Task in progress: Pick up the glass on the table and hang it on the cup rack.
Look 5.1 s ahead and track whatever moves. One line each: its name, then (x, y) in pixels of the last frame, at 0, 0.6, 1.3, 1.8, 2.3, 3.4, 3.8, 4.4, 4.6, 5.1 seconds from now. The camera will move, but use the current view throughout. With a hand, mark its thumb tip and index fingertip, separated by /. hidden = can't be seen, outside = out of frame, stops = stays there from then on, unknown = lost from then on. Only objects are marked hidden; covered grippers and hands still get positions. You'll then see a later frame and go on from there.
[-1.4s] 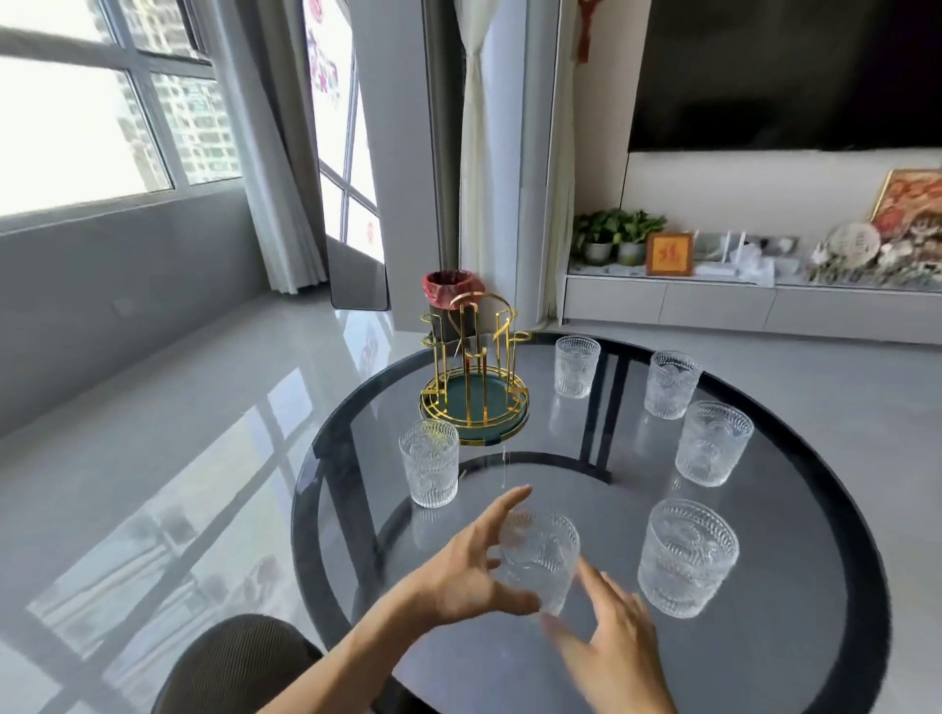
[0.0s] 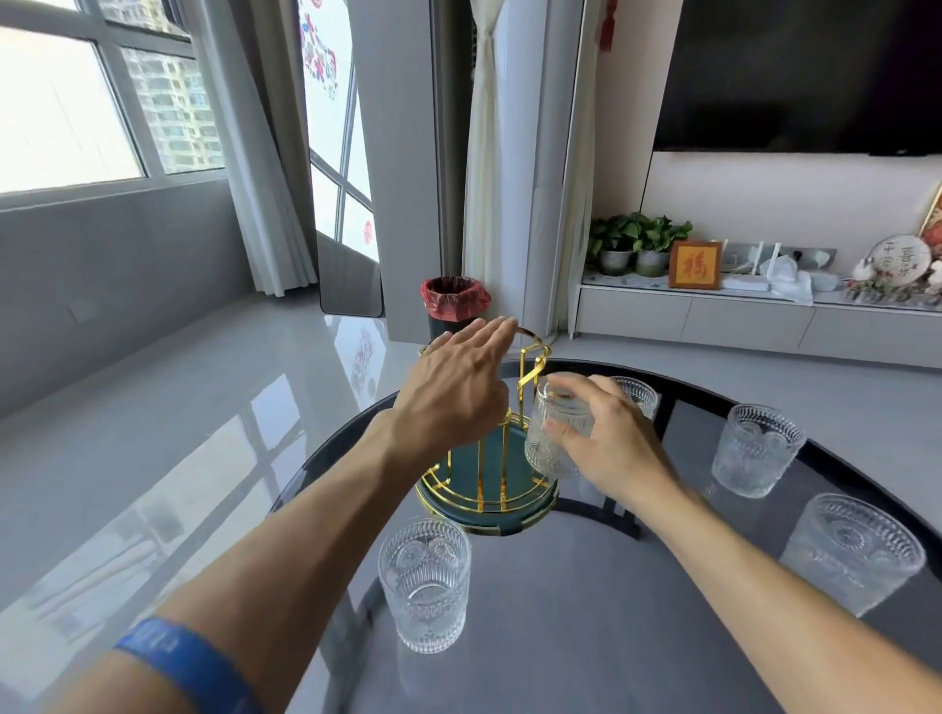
clear ribbed glass: (427, 583) (427, 583) (491, 483) (500, 419) (497, 456) stops
clear ribbed glass: outside outside outside outside outside outside (531, 554) (418, 398) (430, 420) (438, 432)
left hand: (493, 381)/(508, 315) (487, 591)/(447, 492) (460, 521)/(442, 462) (398, 482)/(409, 473) (412, 482)/(422, 476) outside (483, 513)/(497, 498) (452, 408)/(400, 335) (457, 434)/(419, 362) (430, 422)/(401, 347)
right hand: (547, 422)/(548, 378) (581, 491)/(572, 458) (524, 444)/(556, 421) (473, 407)/(500, 361) (474, 473)/(500, 405) outside/(789, 677) (561, 562)/(553, 481) (483, 341)/(483, 327) (492, 335)/(488, 332) (555, 424)/(556, 368)

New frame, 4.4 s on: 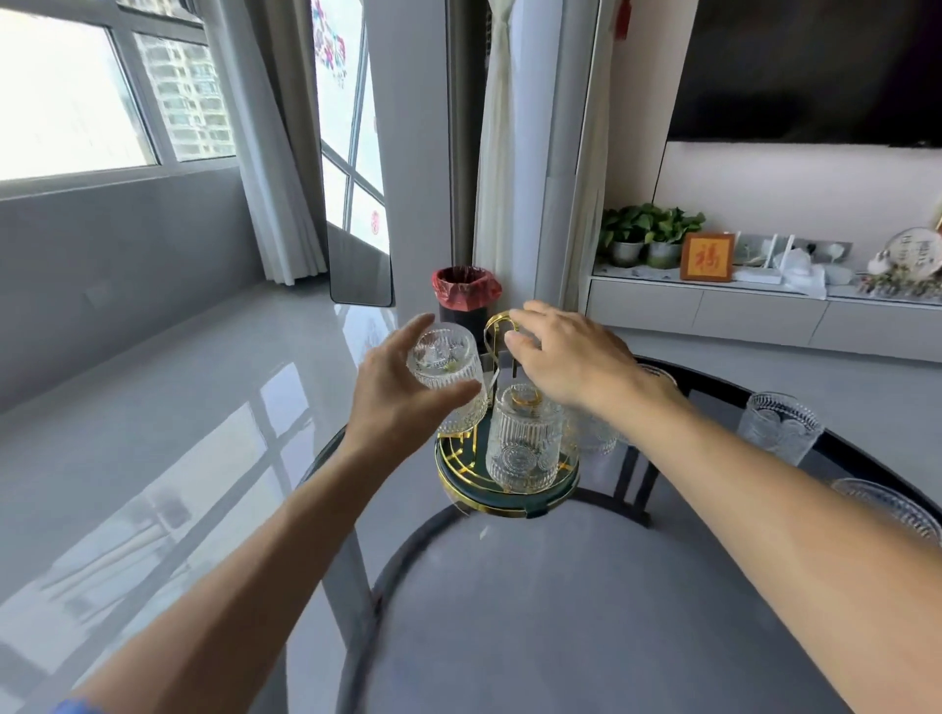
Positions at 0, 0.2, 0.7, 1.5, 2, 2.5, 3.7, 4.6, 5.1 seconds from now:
clear ribbed glass: (447, 378) (457, 402) (463, 411) stops
clear ribbed glass: (888, 509) (888, 509) (888, 509) (861, 536) (767, 484) (699, 317) (565, 353) (562, 344) (562, 344)
left hand: (481, 389)/(429, 317) (483, 415)/(445, 345) (459, 402)/(431, 328) (776, 606)/(752, 494) (842, 556)/(750, 477) (671, 430)/(663, 347) (549, 336)/(544, 304) (716, 577)/(673, 500) (705, 575)/(660, 509)
right hand: (511, 324)/(509, 311) (521, 318)/(514, 315) (584, 404)/(584, 350) (823, 540)/(893, 510) (833, 511)/(773, 453) (770, 303)/(700, 314) (568, 366)/(549, 330) (768, 546)/(754, 515) (746, 458)/(828, 434)

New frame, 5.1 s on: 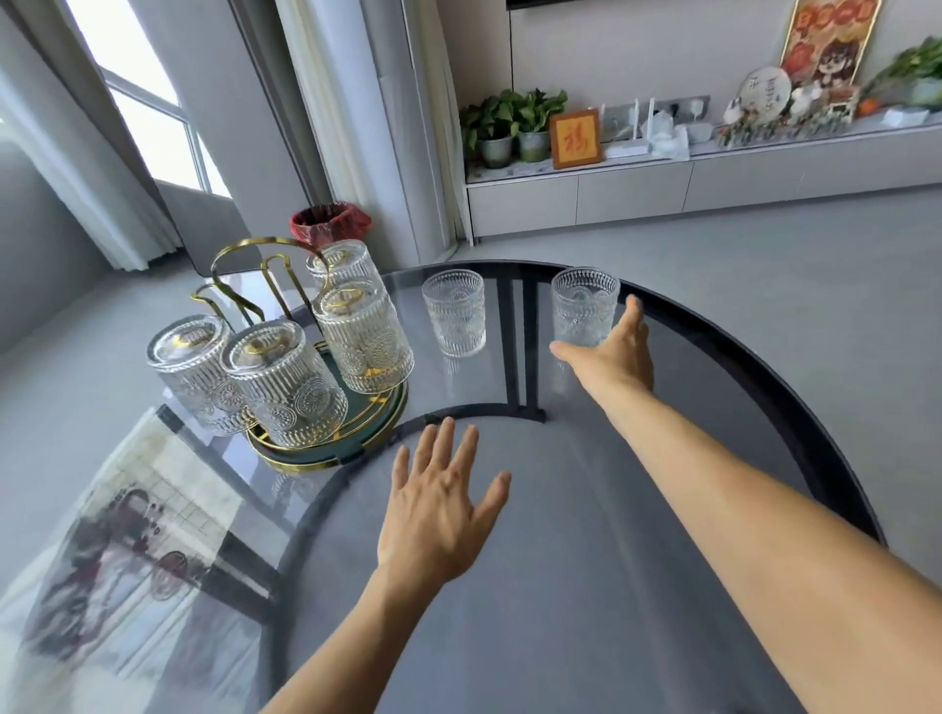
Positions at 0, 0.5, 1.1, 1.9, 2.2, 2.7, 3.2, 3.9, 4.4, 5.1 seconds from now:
clear ribbed glass: (584, 308) (526, 374) (31, 310) (186, 289) (198, 313) (203, 309) stops
clear ribbed glass: (456, 312) (456, 312) (456, 312) (456, 312) (456, 312) (456, 312) (456, 312) (451, 310) (450, 339) (21, 192)
left hand: (503, 471)/(470, 418) (492, 470)/(459, 417) outside (210, 291)/(191, 244) (229, 309)/(228, 287) (258, 237)/(269, 198) (510, 455)/(501, 379) (498, 464)/(484, 406) (460, 439)/(401, 372) (45, 207)/outside
right hand: (555, 343)/(629, 298) (493, 374)/(536, 367) (157, 212)/(206, 246) (170, 234)/(217, 257) (193, 233)/(222, 282) (335, 256)/(341, 243) (515, 352)/(523, 324) (431, 339)/(471, 306) (435, 365)/(467, 321) (213, 226)/(235, 204)

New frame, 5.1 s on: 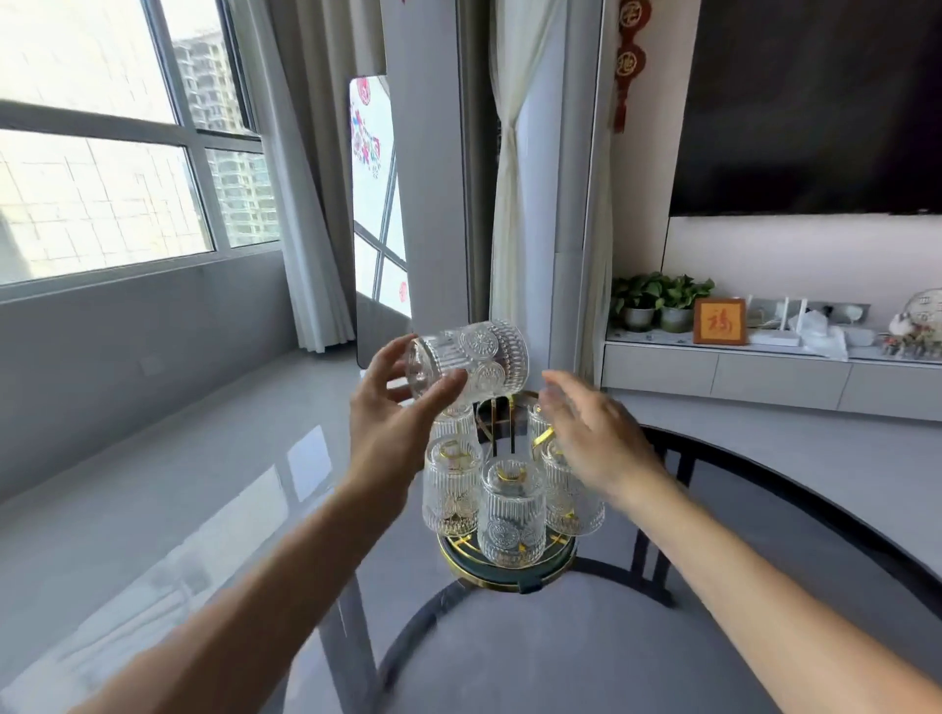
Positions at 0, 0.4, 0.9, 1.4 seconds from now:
clear ribbed glass: (468, 364) (482, 363) (502, 404) (494, 418)
left hand: (469, 371)/(428, 337) (501, 352)/(479, 315) (511, 381)/(522, 364) (506, 403)/(516, 386)
right hand: (533, 391)/(532, 372) (511, 419)/(508, 381) (524, 423)/(511, 380) (526, 420)/(510, 380)

